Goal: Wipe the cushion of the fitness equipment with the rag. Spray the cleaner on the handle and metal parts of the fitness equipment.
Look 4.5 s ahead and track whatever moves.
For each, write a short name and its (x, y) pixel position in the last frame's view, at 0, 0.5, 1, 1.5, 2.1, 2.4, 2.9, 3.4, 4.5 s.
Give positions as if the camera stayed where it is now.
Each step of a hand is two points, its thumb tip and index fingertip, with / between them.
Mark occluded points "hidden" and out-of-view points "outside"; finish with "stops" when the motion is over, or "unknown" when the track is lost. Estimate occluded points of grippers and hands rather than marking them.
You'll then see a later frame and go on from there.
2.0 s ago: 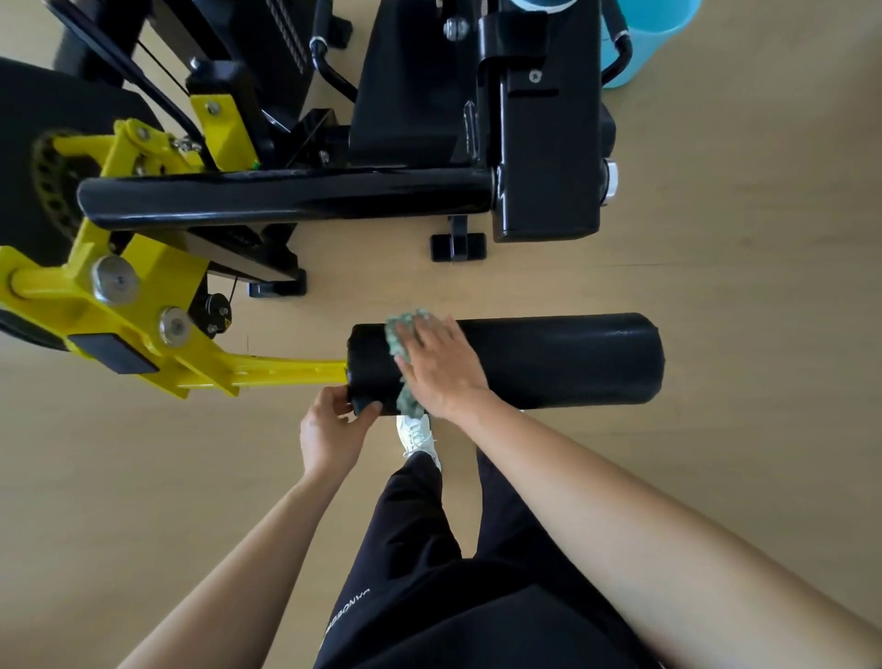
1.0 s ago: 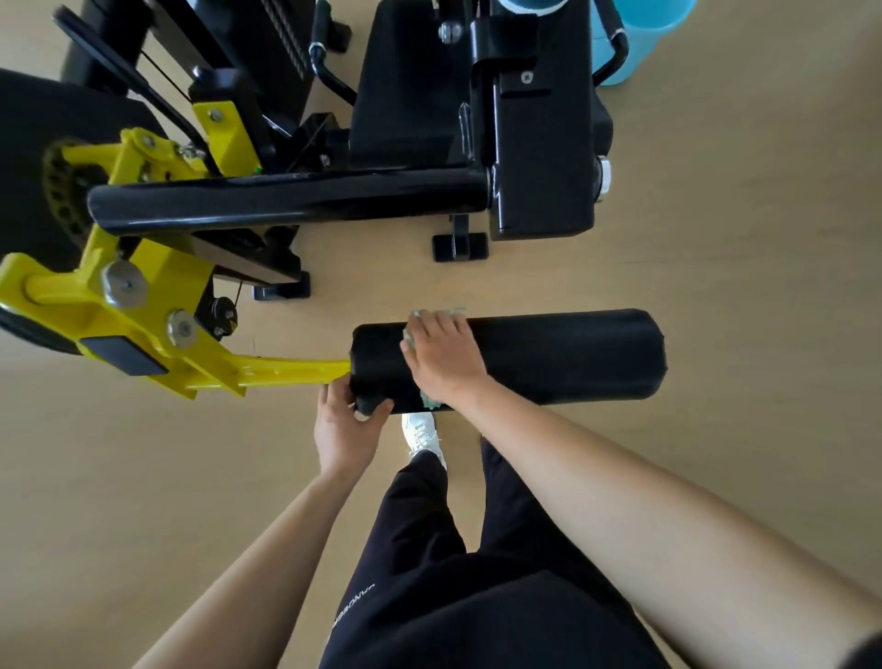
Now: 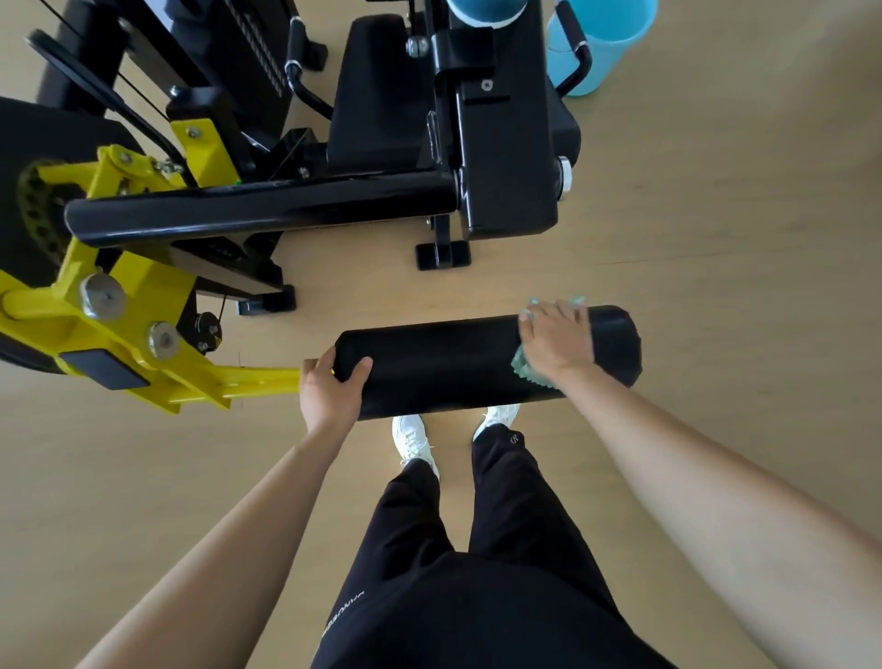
green patterned rag: (529, 359) (362, 367) (581, 349) (701, 336) (629, 188) (581, 99) (739, 39) outside outside
white spray bottle with teal label: (487, 11) (487, 11) (487, 11) (487, 11) (487, 11) outside (764, 50) (804, 66) outside
left hand: (365, 358)/(337, 349) (353, 409)/(343, 385) (388, 411)/(354, 374) (760, 371)/(708, 280) (588, 151)/(619, 111) (533, 73)/(540, 13) (722, 5)/outside outside outside
right hand: (527, 312)/(531, 316) (361, 382)/(350, 345) (578, 351)/(585, 320) (706, 296)/(691, 314) outside outside outside outside outside

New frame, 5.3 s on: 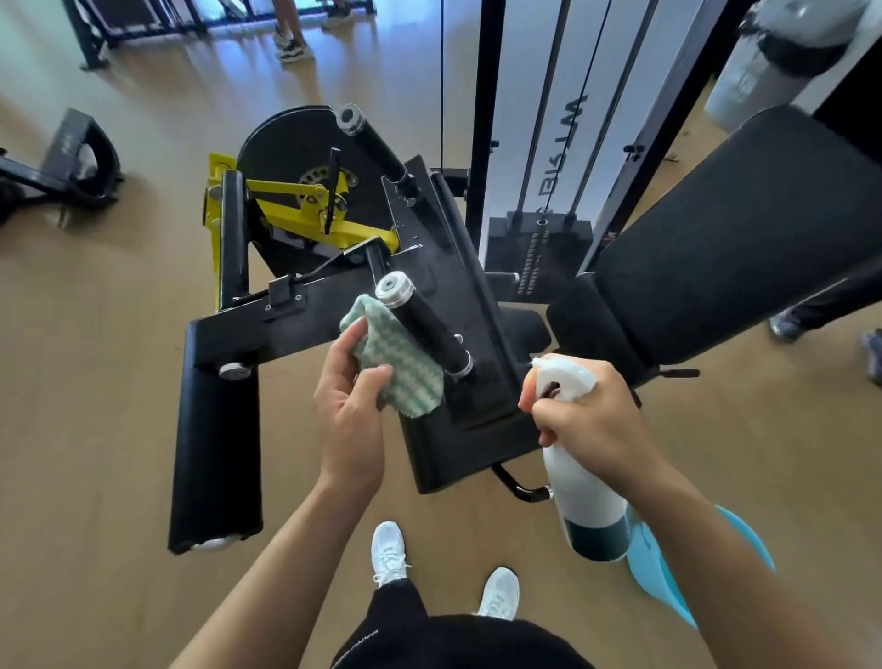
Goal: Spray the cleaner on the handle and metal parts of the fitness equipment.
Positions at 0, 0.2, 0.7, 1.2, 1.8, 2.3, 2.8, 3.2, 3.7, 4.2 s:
green patterned rag: (394, 359) (385, 325) (447, 343) (401, 276) (460, 337) (451, 362) (427, 345) (446, 356) (414, 290) (449, 335)
white spray bottle with teal label: (582, 472) (577, 498) (554, 498) (546, 510) (535, 512) (532, 517) (532, 505) (528, 526) (546, 530) (540, 521)
left hand: (381, 370)/(369, 325) (354, 333)/(367, 293) (451, 380)/(447, 341) (403, 261)/(404, 249) (389, 271)/(457, 317) (428, 353)/(451, 335) (435, 336)/(397, 299) (475, 374)/(433, 337) (424, 272)/(402, 269) (464, 322)/(448, 320)
right hand: (545, 413)/(531, 414) (540, 444)/(520, 434) (522, 442)/(507, 431) (522, 450)/(503, 439) (511, 451)/(492, 441) (505, 449)/(491, 439) (501, 441)/(486, 432) (495, 465)/(479, 455) (524, 471)/(503, 460) (519, 463)/(498, 450)

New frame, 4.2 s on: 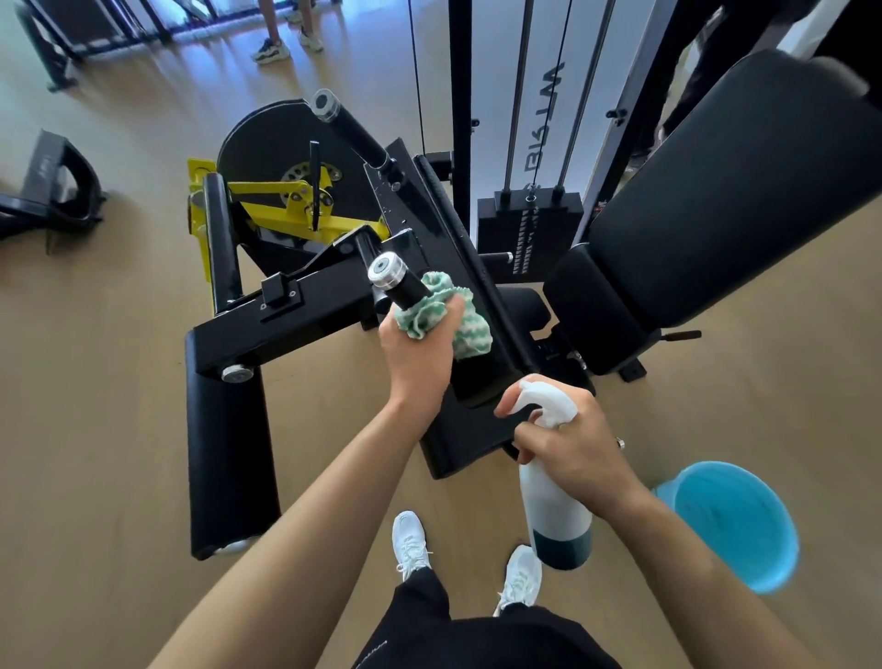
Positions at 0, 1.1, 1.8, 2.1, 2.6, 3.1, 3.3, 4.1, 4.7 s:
green patterned rag: (446, 313) (357, 262) (315, 187) (322, 204) (325, 197) (339, 178) (352, 155) (371, 148) (382, 161)
white spray bottle with teal label: (554, 488) (593, 422) (470, 187) (458, 170) (450, 174) (469, 179) (484, 193) (478, 208) (478, 211)
left hand: (460, 299)/(444, 298) (342, 234)/(335, 247) (336, 180)/(321, 168) (340, 201)/(320, 181) (347, 194)/(322, 174) (360, 179)/(326, 143) (372, 148)/(355, 129) (377, 142)/(363, 126) (389, 165)/(382, 137)
right hand: (527, 433)/(505, 421) (548, 370)/(531, 362) (438, 154)/(417, 147) (414, 147)/(402, 140) (399, 146)/(398, 151) (433, 153)/(417, 149) (454, 161)/(434, 154) (450, 165)/(431, 170) (449, 171)/(429, 175)

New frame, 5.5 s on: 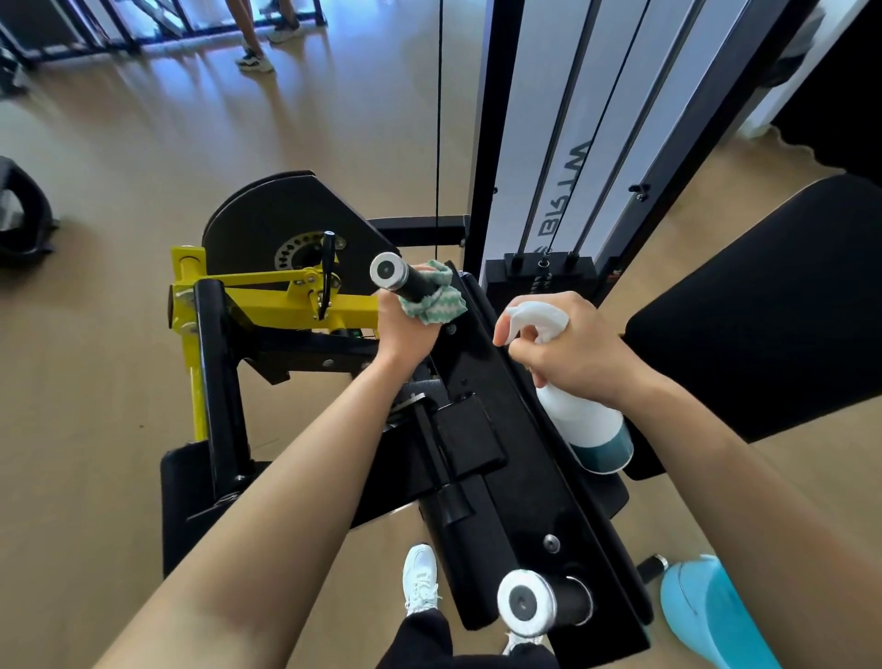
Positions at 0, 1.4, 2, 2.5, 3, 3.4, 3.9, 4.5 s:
green patterned rag: (437, 298) (305, 240) (416, 282) (429, 292) (422, 294) (450, 308) (442, 298) (419, 347)
white spray bottle with teal label: (577, 403) (580, 401) (583, 405) (577, 407) (579, 405) (576, 402) (583, 400) (660, 441)
left hand: (442, 299)/(439, 274) (372, 241)/(300, 214) (378, 239)/(379, 216) (438, 266)/(422, 266) (395, 262)/(419, 266) (450, 295)/(442, 290) (425, 285)/(398, 252) (351, 285)/(383, 293)
right hand: (522, 344)/(504, 350) (524, 343)/(504, 350) (524, 347)/(506, 356) (516, 346)/(501, 356) (522, 344)/(503, 352) (523, 342)/(505, 351) (534, 340)/(513, 347) (611, 367)/(591, 377)

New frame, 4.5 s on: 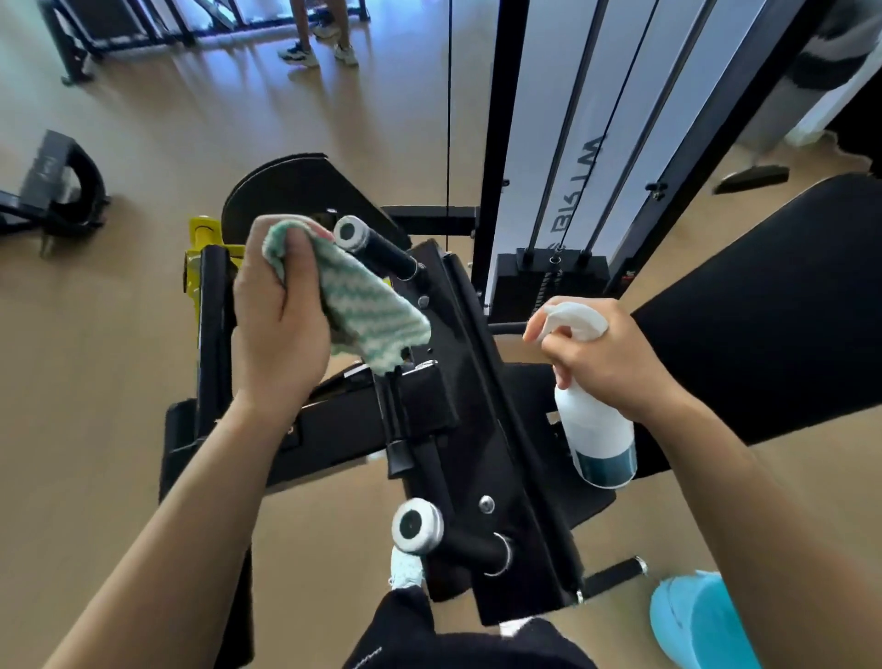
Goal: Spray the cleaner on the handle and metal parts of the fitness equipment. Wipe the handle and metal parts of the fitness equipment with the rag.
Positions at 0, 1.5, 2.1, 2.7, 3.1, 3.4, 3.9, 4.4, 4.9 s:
green patterned rag: (356, 295) (666, 641) (638, 518) (623, 608) (629, 573) (606, 482) (568, 371) (566, 361) (604, 387)
white spray bottle with teal label: (593, 411) outside (683, 602) (687, 638) (683, 587) (653, 484) (616, 375) (615, 368) (639, 413)
left hand: (291, 230)/(323, 241) outside/(641, 642) outside/(678, 622) outside/(697, 652) (736, 626)/(685, 602) (707, 513)/(656, 500) (671, 394)/(620, 403) (674, 385)/(619, 387) (689, 444)/(634, 429)
right hand: (555, 338)/(533, 345) outside/(669, 652) (644, 562)/(624, 526) (608, 590)/(619, 588) (633, 563)/(619, 543) (609, 465)/(583, 447) (574, 350)/(560, 346) (571, 346)/(563, 345) (637, 382)/(584, 371)

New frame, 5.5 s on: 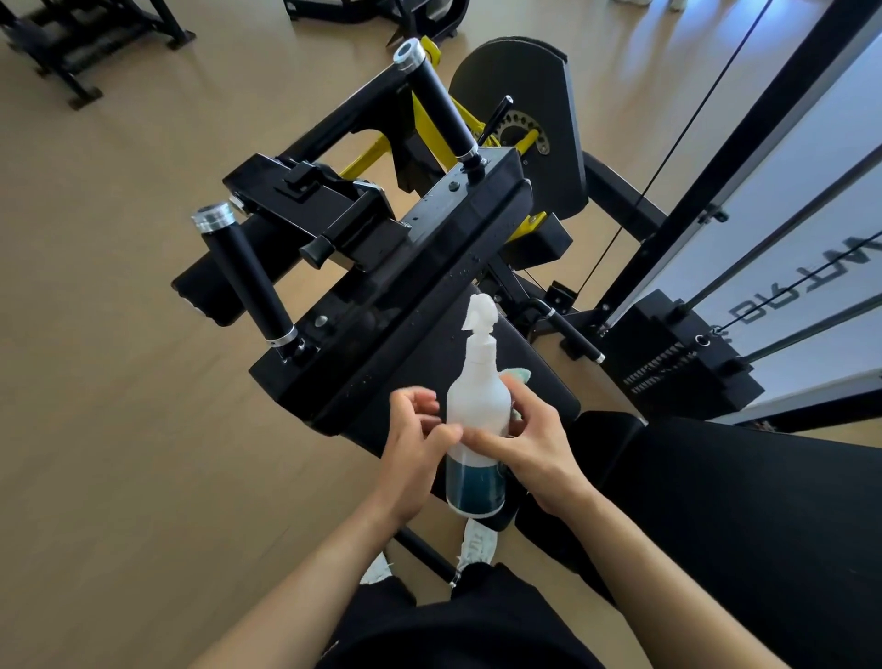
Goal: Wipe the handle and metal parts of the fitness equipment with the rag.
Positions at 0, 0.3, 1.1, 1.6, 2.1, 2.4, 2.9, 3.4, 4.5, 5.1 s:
green patterned rag: (515, 377) (499, 374) (524, 222) (500, 233) (464, 261) (506, 233) (523, 181) (431, 306) (371, 375) (356, 400)
white spray bottle with teal label: (478, 414) (467, 425) (436, 428) (401, 436) (413, 430) (416, 422) (426, 428) (363, 474) (223, 508) (164, 527)
left hand: (460, 430)/(438, 400) (480, 360)/(459, 333) (439, 391)/(439, 346) (407, 394)/(411, 350) (416, 389)/(423, 348) (421, 381)/(430, 340) (429, 388)/(437, 351) (366, 434)/(374, 392) (234, 460)/(247, 422) (184, 481)/(194, 447)
right hand: (458, 432)/(473, 381) (448, 456)/(459, 391) (498, 261)/(502, 223) (494, 254)/(494, 230) (463, 296)/(458, 274) (502, 244)/(508, 227) (519, 224)/(510, 198) (424, 346)/(423, 313) (367, 398)/(364, 382) (347, 424)/(350, 412)

